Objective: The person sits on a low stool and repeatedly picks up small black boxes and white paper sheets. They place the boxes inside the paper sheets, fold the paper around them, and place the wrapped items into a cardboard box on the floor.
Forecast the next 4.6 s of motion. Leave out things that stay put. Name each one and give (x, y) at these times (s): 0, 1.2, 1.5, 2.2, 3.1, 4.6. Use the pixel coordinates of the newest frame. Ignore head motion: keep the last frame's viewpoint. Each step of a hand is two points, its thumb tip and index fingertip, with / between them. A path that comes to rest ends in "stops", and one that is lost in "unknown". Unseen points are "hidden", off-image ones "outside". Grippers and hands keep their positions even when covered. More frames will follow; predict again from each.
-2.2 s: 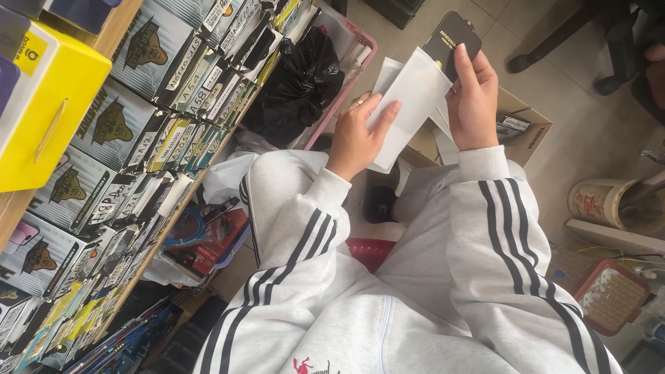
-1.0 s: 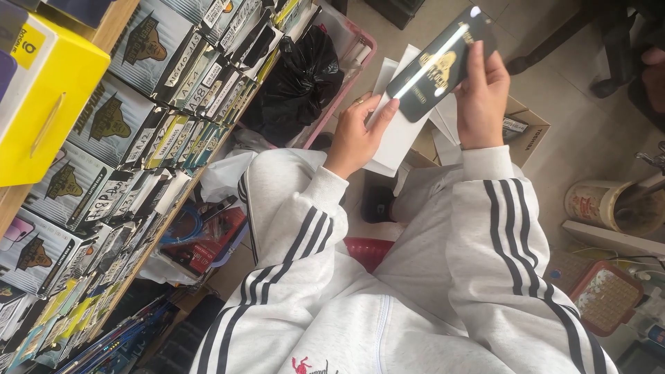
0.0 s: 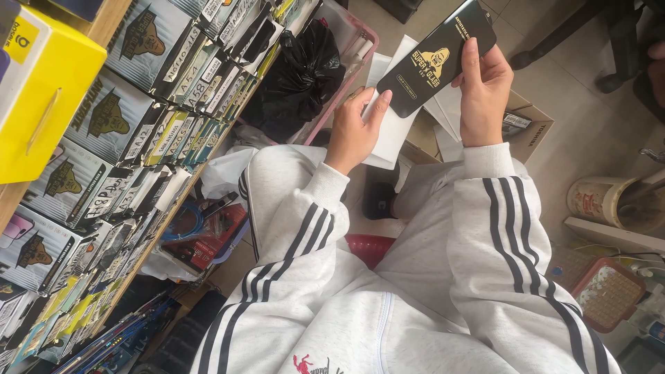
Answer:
black screen protector with gold logo: (435, 59) (418, 63) (415, 60) (403, 52) (395, 46) (421, 63)
white paper sleeve: (393, 123) (388, 127) (384, 125) (377, 119) (376, 119) (390, 122)
white paper sleeve: (378, 71) (369, 70) (364, 67) (352, 62) (346, 61) (373, 61)
left hand: (387, 95)/(363, 118) (382, 91)/(373, 95) (376, 90)/(368, 93) (364, 86)/(363, 99) (362, 81)/(360, 103) (384, 88)/(379, 93)
right hand: (470, 42)/(461, 61) (426, 64)/(414, 37) (415, 74)/(395, 51) (398, 101)/(376, 79) (397, 105)/(373, 97) (414, 80)/(413, 36)

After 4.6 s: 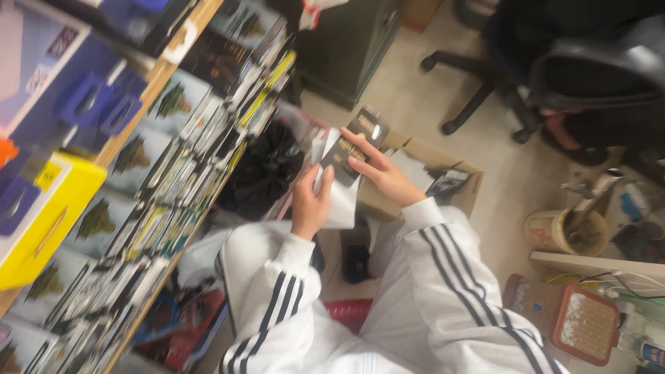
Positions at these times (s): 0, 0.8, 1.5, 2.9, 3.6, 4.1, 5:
black screen protector with gold logo: (354, 146) (359, 144) (377, 135) (361, 150) (364, 146) (358, 145) (366, 142)
white paper sleeve: (341, 192) (342, 157) (352, 154) (331, 190) (334, 191) (349, 190) (335, 196)
white paper sleeve: (319, 149) (327, 151) (337, 154) (323, 153) (324, 158) (325, 162) (324, 152)
left hand: (330, 167)/(329, 171) (334, 173)/(331, 175) (336, 171)/(340, 161) (319, 167)/(303, 191) (327, 168)/(319, 190) (337, 171)/(327, 193) (328, 169)/(321, 190)
right hand: (349, 160)/(343, 130) (381, 129)/(387, 104) (386, 131)/(395, 120) (405, 134)/(387, 119) (400, 128)/(382, 119) (364, 144)/(356, 140) (370, 143)/(369, 139)

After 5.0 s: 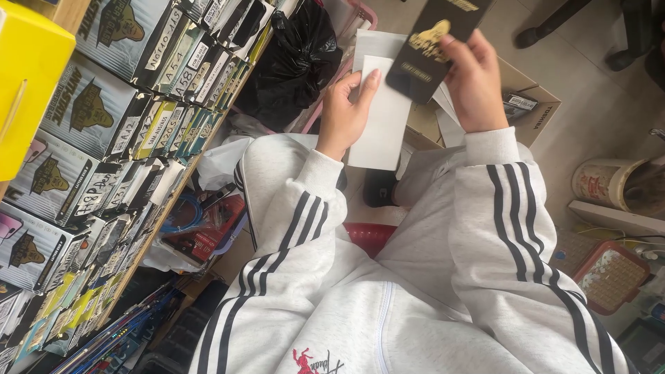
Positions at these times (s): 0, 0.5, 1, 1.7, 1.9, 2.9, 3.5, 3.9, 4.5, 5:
black screen protector with gold logo: (436, 39) (457, 26) (436, 38) (410, 60) (398, 64) hidden hidden hidden hidden hidden
white paper sleeve: (380, 112) (390, 123) (385, 120) (383, 123) (384, 118) (547, 79) (538, 56) (455, 78) stops
white paper sleeve: (376, 48) (383, 61) (379, 54) (379, 54) (382, 48) (394, 87) (410, 97) (407, 100) (393, 100) (397, 96)
left hand: (377, 74)/(364, 102) (394, 87)/(367, 112) (387, 79)/(356, 104) (387, 83)/(363, 110) (383, 78)/(361, 105) (398, 84)/(409, 84) (416, 96)/(426, 95) (408, 101)/(420, 97) (394, 94)/(399, 72) (401, 94)/(389, 69)
right hand: (442, 41)/(442, 35) (464, 29)/(464, 20) (441, 44)/(441, 38) (438, 41)/(440, 26) (412, 62)/(407, 65) (503, 121)/(523, 120) (479, 113)/(493, 116) (495, 86)/(496, 84) (425, 46)/(417, 50) (425, 53)/(422, 61)

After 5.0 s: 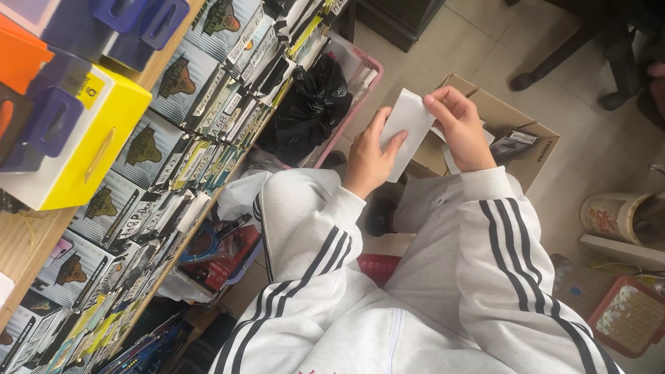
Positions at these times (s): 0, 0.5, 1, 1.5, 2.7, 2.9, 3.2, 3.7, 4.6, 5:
white paper sleeve: (403, 133) (407, 135) (393, 131) (398, 141) (393, 142) (397, 145) (387, 139) (391, 139) stops
black screen protector with gold logo: hidden (440, 86) (487, 77) (427, 98) (421, 93) (423, 100) (409, 89) (412, 93) (409, 94) (415, 95)
left hand: (406, 131)/(395, 110) (407, 134)/(394, 125) (389, 122)/(383, 132) (391, 119)/(388, 136) (390, 117)/(388, 133) (395, 120)/(391, 135) (379, 111)/(382, 119) (383, 116)/(363, 138) (380, 113)/(363, 137) (383, 116)/(376, 132)
right hand: (426, 97)/(424, 104) (453, 82)/(444, 88) (512, 64)/(496, 65) (452, 83)/(478, 51) (421, 105)/(400, 91) (453, 76)/(457, 46) (406, 115)/(388, 95) (434, 91)/(434, 62) (439, 85)/(448, 57) (410, 111)/(391, 92)

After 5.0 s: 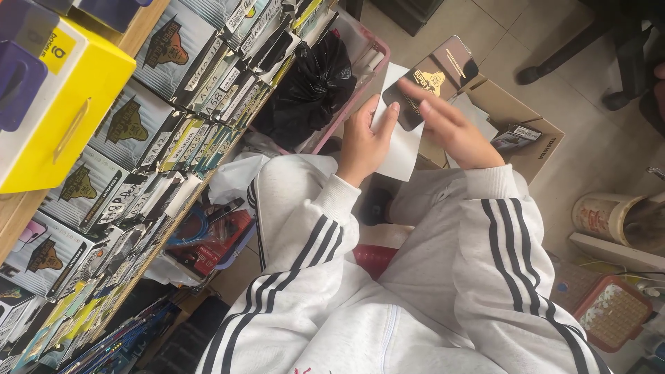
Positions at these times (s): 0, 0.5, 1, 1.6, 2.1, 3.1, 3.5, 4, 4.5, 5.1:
black screen protector with gold logo: (429, 83) (430, 87) (431, 83) (423, 79) (419, 73) (439, 81) (435, 92) (496, 51) (477, 58) (449, 76)
left hand: (392, 104)/(383, 120) (396, 109)/(381, 127) (398, 107)/(375, 127) (391, 102)/(377, 120) (386, 99)/(384, 103) (404, 110)/(385, 129) (400, 106)/(377, 132) (402, 110)/(369, 130) (403, 110)/(374, 131) (409, 114)/(386, 135)
right hand: (424, 101)/(403, 78) (413, 113)/(393, 94) (435, 90)/(427, 60) (438, 87)/(438, 59) (450, 80)/(438, 61) (463, 74)/(457, 81) (448, 82)/(435, 82) (517, 62)/(509, 73) (504, 64)/(495, 55) (467, 74)/(465, 57)

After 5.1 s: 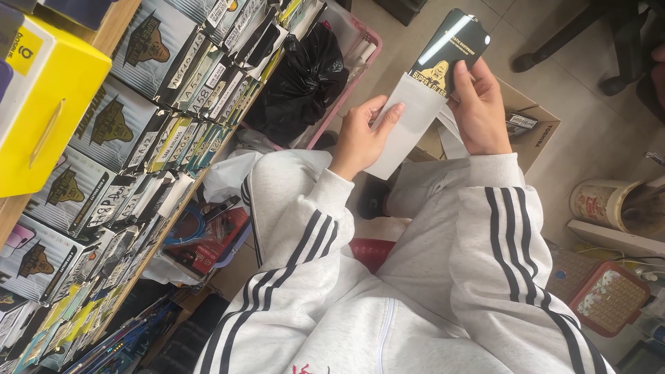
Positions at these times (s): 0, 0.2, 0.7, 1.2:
black screen protector with gold logo: (442, 64) (439, 69) (428, 67) (412, 72)
left hand: (401, 105)/(379, 127) (401, 106)/(372, 125) (394, 101)/(367, 123) (390, 99)/(366, 122)
right hand: (459, 62)/(457, 44) (461, 59)/(499, 16) (451, 66)/(455, 35) (430, 83)/(419, 71)

